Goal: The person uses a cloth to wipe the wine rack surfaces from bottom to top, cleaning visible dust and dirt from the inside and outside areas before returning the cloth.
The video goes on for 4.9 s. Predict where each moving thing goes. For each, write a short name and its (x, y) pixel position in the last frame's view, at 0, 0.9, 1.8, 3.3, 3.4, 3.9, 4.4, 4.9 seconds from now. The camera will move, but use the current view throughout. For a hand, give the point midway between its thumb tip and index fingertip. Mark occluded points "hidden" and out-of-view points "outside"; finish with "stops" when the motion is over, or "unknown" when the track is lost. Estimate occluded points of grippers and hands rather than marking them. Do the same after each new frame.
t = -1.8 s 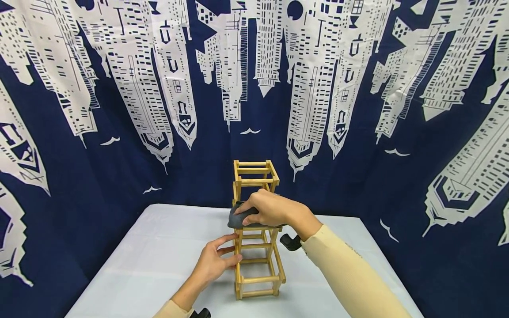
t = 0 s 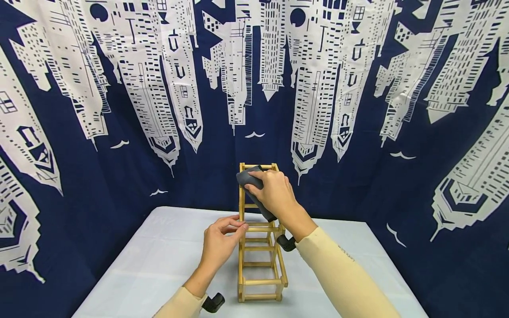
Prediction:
dark gray cloth: (253, 187) (274, 186) (265, 190) (281, 184) (281, 182) (293, 167) (286, 183) (285, 178)
right hand: (252, 179) (276, 181) (265, 180) (279, 172) (278, 178) (295, 164) (285, 180) (282, 172)

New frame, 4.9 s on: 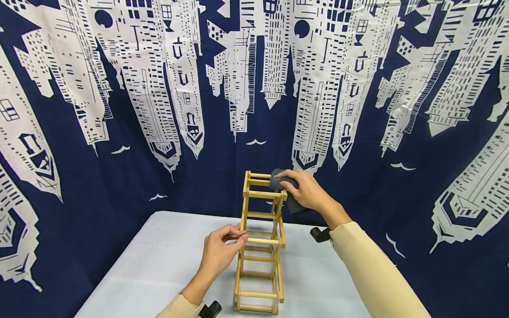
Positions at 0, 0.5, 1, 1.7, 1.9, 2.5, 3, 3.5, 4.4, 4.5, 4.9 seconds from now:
dark gray cloth: (286, 186) (285, 181) (288, 185) (290, 184) (282, 175) (253, 182) (252, 178) (255, 184) (285, 205) (290, 210) (312, 232)
left hand: (253, 236) (252, 236) (253, 236) (253, 235) (253, 235) (254, 237) (254, 236) (254, 235) (255, 234) (257, 233) (277, 240)
right hand: (284, 180) (284, 173) (286, 178) (285, 176) (279, 170) (252, 175) (252, 170) (253, 182) (280, 200) (285, 205) (306, 222)

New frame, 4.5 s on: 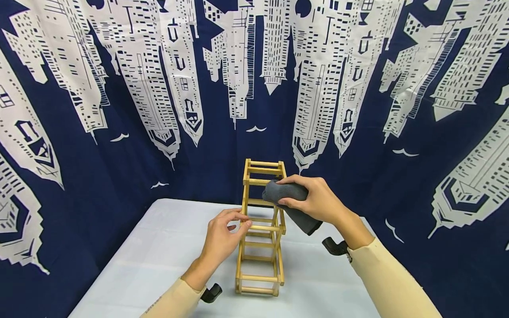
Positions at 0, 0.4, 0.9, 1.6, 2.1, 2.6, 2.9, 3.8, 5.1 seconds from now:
dark gray cloth: (289, 199) (311, 220) (327, 239) (330, 253) (323, 260) (308, 265) (302, 266) (278, 271) (233, 291)
wooden wine rack: (262, 228) (262, 228) (263, 228) (263, 227) (265, 228) (274, 230) stops
left hand: (257, 221) (276, 228) (290, 228) (279, 230) (267, 234) (262, 233) (262, 231) (231, 254) (229, 255)
right hand: (284, 193) (305, 210) (324, 226) (328, 238) (322, 244) (305, 256) (299, 259) (278, 266) (233, 284)

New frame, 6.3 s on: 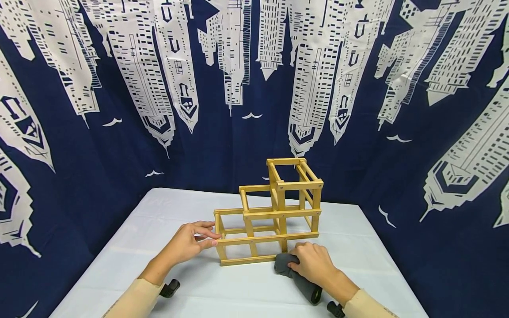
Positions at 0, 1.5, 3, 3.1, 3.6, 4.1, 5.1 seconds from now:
dark gray cloth: (294, 273) (230, 268) (288, 263) (293, 262) (291, 263) (284, 264) (224, 253)
right hand: (294, 262) (235, 259) (292, 250) (296, 249) (295, 250) (288, 254) (230, 251)

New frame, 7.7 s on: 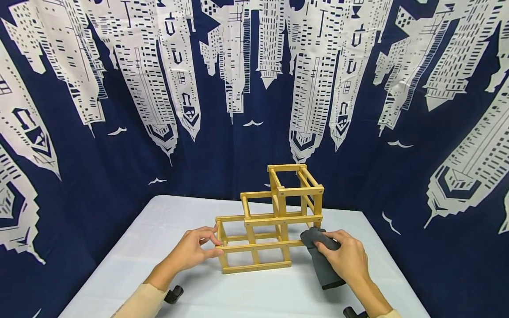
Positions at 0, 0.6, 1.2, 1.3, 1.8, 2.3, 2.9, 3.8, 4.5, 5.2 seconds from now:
dark gray cloth: (321, 253) (306, 249) (296, 255) (295, 256) (284, 250) (263, 253) (257, 256) (257, 252) (255, 227) (274, 229)
right hand: (325, 237) (311, 234) (299, 242) (298, 245) (291, 237) (269, 241) (262, 243) (261, 239) (263, 227) (285, 229)

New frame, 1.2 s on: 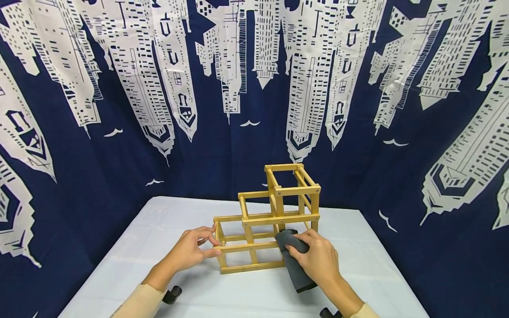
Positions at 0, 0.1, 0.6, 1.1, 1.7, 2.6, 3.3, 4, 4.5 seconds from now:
dark gray cloth: (293, 254) (293, 256) (282, 249) (261, 252) (254, 256) (254, 251) (252, 227) (271, 228) (314, 226)
right hand: (296, 241) (296, 244) (289, 236) (267, 241) (259, 243) (259, 238) (260, 227) (282, 229) (323, 224)

